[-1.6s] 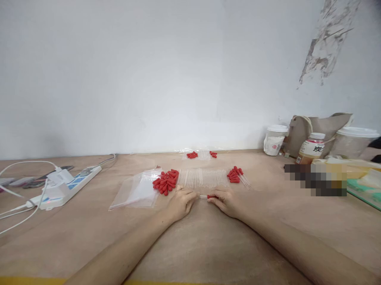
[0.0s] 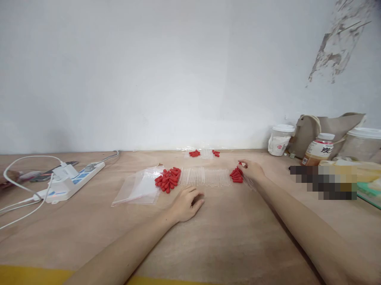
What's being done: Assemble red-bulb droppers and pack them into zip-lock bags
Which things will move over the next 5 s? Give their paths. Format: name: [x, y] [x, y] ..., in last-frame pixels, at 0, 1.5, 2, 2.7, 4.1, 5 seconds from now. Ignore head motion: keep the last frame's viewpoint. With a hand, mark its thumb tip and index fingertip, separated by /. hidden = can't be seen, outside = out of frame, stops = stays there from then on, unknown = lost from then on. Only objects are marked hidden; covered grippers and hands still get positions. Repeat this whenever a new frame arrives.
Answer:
red rubber bulb: hidden [222, 197] [222, 197] [215, 190] [216, 195] [218, 189]
left hand: [203, 200]/[205, 197] [208, 171]/[199, 170] [202, 171]/[198, 172] [198, 192]/[201, 189] [199, 195]/[205, 194] [204, 197]/[209, 193]
right hand: [240, 165]/[239, 162] [225, 199]/[224, 200] [225, 198]/[223, 199] [214, 195]/[211, 193] [215, 197]/[210, 197] [213, 194]/[210, 187]

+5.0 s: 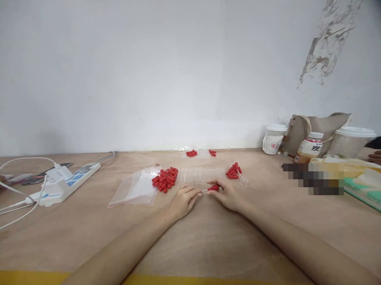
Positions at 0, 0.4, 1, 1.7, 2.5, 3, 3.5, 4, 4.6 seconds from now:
red rubber bulb: [214, 188] [239, 159] [240, 169] hidden hidden hidden hidden hidden hidden
clear glass dropper tube: [203, 192] [237, 173] [246, 178] hidden hidden hidden hidden hidden hidden
red rubber bulb: hidden hidden hidden [230, 175] [217, 193] [217, 191] [215, 186] [213, 190] [213, 194]
clear glass dropper tube: hidden hidden hidden hidden hidden [207, 166] [202, 189] [203, 190] [205, 194]
left hand: [200, 195]/[205, 191] [201, 196]/[204, 190] [201, 197]/[204, 196] [200, 197]/[202, 196] [202, 173]/[197, 171] [204, 172]/[201, 171] [192, 191]/[200, 190] [194, 192]/[201, 191] [196, 194]/[205, 194]
right hand: [209, 193]/[207, 186] [235, 162]/[234, 155] [241, 167]/[240, 167] [233, 177]/[233, 178] [220, 195]/[217, 196] [220, 192]/[214, 190] [217, 189]/[212, 188] [213, 192]/[211, 193] [212, 195]/[210, 196]

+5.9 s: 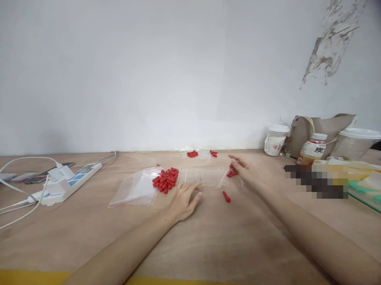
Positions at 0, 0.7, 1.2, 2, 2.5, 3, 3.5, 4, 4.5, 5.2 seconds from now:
red rubber bulb: [232, 164] [239, 164] [239, 167] hidden hidden hidden hidden hidden hidden hidden
clear glass dropper tube: [223, 177] [244, 176] [246, 177] hidden hidden hidden hidden hidden hidden hidden
red rubber bulb: [226, 196] [226, 196] [226, 196] [226, 196] [227, 191] [233, 183] [232, 188] [228, 186] [212, 192] [213, 194]
clear glass dropper tube: hidden hidden hidden hidden hidden hidden hidden [200, 186] [202, 192] [205, 195]
left hand: [200, 195]/[203, 184] [203, 196]/[204, 196] [203, 196]/[205, 196] [195, 184]/[194, 184] [199, 172]/[194, 172] [199, 175]/[196, 172] [201, 175]/[198, 173] [194, 189]/[196, 190] [192, 193]/[199, 192] [196, 197]/[205, 194]
right hand: [232, 161]/[229, 157] [238, 164]/[238, 163] [237, 167]/[237, 167] [228, 168]/[227, 169] [227, 192]/[222, 188] [233, 184]/[230, 181] [231, 190]/[229, 190] [228, 189]/[224, 186] [214, 194]/[208, 193] [213, 195]/[209, 195]

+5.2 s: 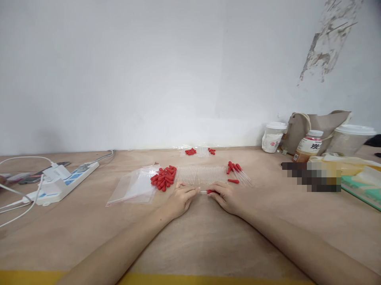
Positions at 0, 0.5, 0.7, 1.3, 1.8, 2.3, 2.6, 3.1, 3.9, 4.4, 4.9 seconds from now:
red rubber bulb: [211, 192] [211, 192] [211, 193] [209, 196] [223, 168] [237, 161] [239, 160] hidden hidden hidden hidden
clear glass dropper tube: [203, 192] [202, 193] [202, 193] [202, 196] [215, 185] [242, 174] [242, 173] hidden hidden hidden hidden
left hand: [194, 194]/[203, 192] [193, 195]/[202, 194] [193, 195]/[201, 194] [197, 197]/[203, 196] [199, 195]/[203, 188] [200, 196]/[203, 196] [200, 196]/[203, 197] [200, 196]/[203, 197] [195, 179]/[195, 179] [199, 174]/[196, 173] [194, 184]/[195, 186]
right hand: [211, 193]/[206, 193] [210, 196]/[206, 195] [209, 196]/[207, 196] [208, 198]/[207, 199] [221, 168]/[219, 164] [233, 161]/[234, 160] [235, 162]/[236, 161] [230, 171]/[230, 173] [218, 192]/[216, 194] [217, 191]/[214, 192] [218, 188]/[216, 188]

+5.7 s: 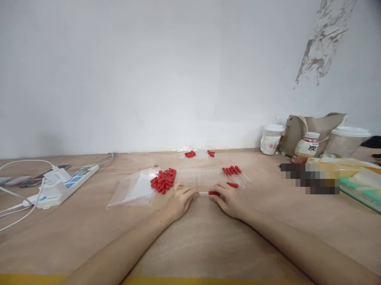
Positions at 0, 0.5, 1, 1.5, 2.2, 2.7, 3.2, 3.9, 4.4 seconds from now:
red rubber bulb: [214, 192] [213, 194] [213, 195] [213, 196] [215, 185] [238, 161] hidden hidden hidden
clear glass dropper tube: [202, 192] [204, 195] [204, 195] [204, 197] [203, 189] [246, 177] hidden hidden hidden
left hand: [192, 194]/[200, 193] [193, 197]/[202, 196] [194, 197]/[202, 195] [197, 198]/[203, 198] [199, 196]/[202, 188] [197, 197]/[199, 190] [198, 197]/[199, 195] [198, 197]/[198, 197] [195, 185]/[198, 191]
right hand: [213, 195]/[210, 196] [213, 195]/[208, 196] [213, 197]/[209, 198] [211, 199]/[212, 200] [214, 184]/[212, 179] [235, 163]/[234, 161] [228, 174]/[230, 176] [224, 177]/[227, 177] [207, 183]/[212, 189]

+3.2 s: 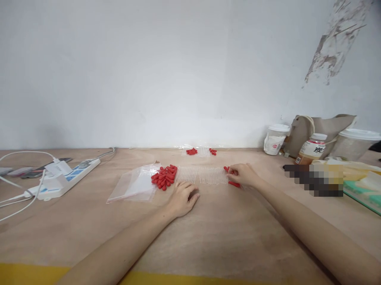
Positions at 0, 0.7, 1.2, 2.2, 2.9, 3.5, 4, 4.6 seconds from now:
red rubber bulb: [235, 184] [235, 184] [232, 183] [226, 180] [209, 186] [211, 189] [211, 192] [209, 194]
clear glass dropper tube: hidden hidden [204, 177] [199, 187] [201, 188] [203, 190] [203, 191] [203, 194]
left hand: [198, 195]/[200, 193] [198, 195]/[199, 195] [197, 183]/[199, 188] [194, 187]/[197, 188] [196, 191]/[201, 189] [195, 191]/[202, 188] [193, 194]/[203, 190] [197, 196]/[205, 194]
right hand: [230, 173]/[232, 175] [226, 176]/[229, 176] [208, 181]/[213, 187] [226, 182]/[226, 182] [210, 189]/[206, 188] [210, 192]/[206, 192] [210, 193]/[207, 194] [208, 196]/[208, 197]

